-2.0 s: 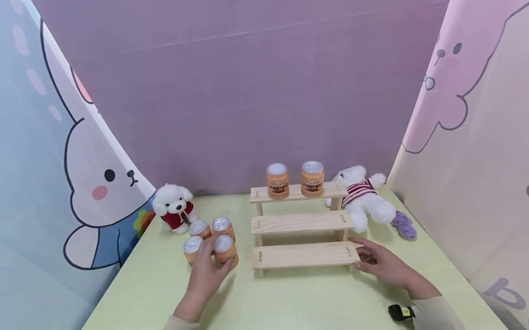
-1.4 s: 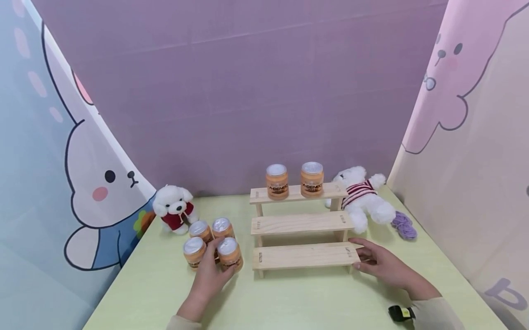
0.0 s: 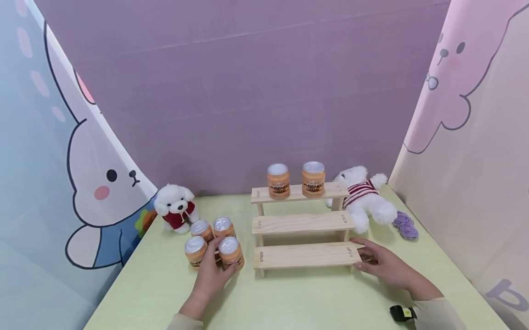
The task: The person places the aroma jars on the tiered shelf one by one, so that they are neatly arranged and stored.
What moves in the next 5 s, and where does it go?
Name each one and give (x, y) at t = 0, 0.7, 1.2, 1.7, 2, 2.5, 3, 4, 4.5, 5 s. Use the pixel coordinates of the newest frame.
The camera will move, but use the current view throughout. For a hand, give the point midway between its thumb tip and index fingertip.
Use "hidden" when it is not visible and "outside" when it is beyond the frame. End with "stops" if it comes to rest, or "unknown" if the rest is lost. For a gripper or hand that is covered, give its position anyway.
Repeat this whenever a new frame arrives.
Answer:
orange aroma jar with silver lid: (231, 252) (231, 253) (231, 253) (232, 253) (232, 253) (231, 248) (232, 240) (237, 234) (248, 222) (263, 216)
left hand: (228, 252) (228, 252) (228, 252) (228, 251) (228, 251) (228, 246) (229, 238) (234, 231) (246, 220) (260, 213)

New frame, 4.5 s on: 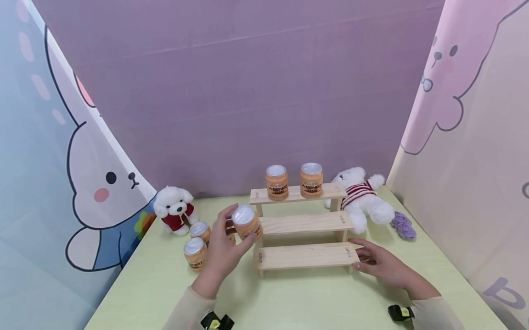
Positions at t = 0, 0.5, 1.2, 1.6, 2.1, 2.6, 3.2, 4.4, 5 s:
orange aroma jar with silver lid: (247, 223) (262, 217) (276, 211) (288, 211) (300, 209) (307, 210) (309, 210) (317, 209) (317, 209)
left hand: (245, 220) (259, 213) (275, 208) (288, 207) (299, 206) (307, 208) (308, 210) (312, 211) (313, 211)

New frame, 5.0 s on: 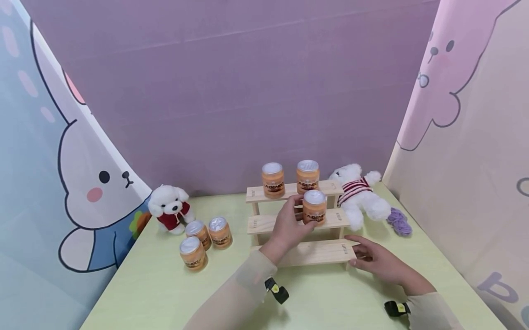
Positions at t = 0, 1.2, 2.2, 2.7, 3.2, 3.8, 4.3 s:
left hand: (310, 209) (288, 222) (223, 225) (197, 231) (189, 238) (191, 245) (192, 248)

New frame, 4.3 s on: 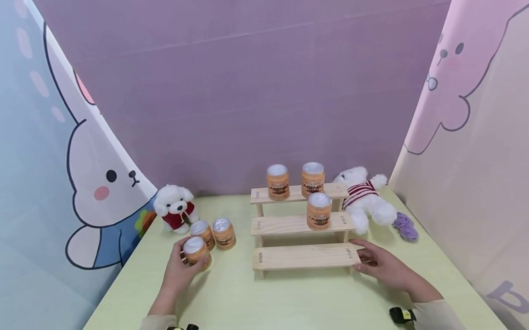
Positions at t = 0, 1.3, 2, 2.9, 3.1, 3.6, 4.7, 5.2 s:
orange aroma jar with silver lid: (197, 252) (197, 251) (197, 246) (217, 228) (222, 225) (232, 219) (260, 214) (273, 213)
left hand: (196, 248) (195, 248) (196, 243) (217, 227) (221, 224) (231, 217) (259, 211) (273, 210)

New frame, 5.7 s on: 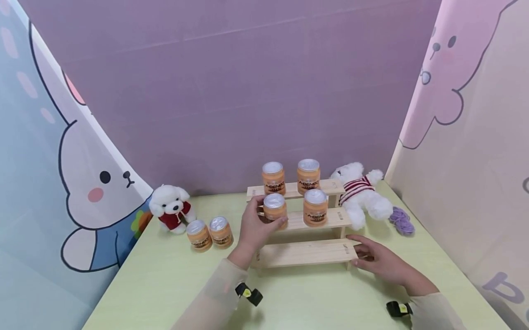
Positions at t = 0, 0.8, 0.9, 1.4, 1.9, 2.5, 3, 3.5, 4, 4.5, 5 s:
left hand: (276, 208) (275, 210) (275, 210) (275, 211) (264, 213) (236, 219) (206, 224) (195, 229) (193, 232) stops

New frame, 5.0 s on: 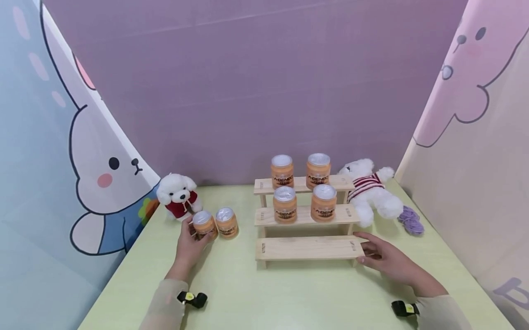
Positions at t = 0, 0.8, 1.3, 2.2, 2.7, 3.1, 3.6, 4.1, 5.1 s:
orange aroma jar with silver lid: (204, 225) (198, 224) (195, 219) (231, 226) (257, 233) (274, 236) (290, 236) (306, 236) (324, 238)
left hand: (201, 224) (193, 223) (190, 218) (228, 225) (254, 234) (271, 235) (288, 236) (304, 237) (322, 238)

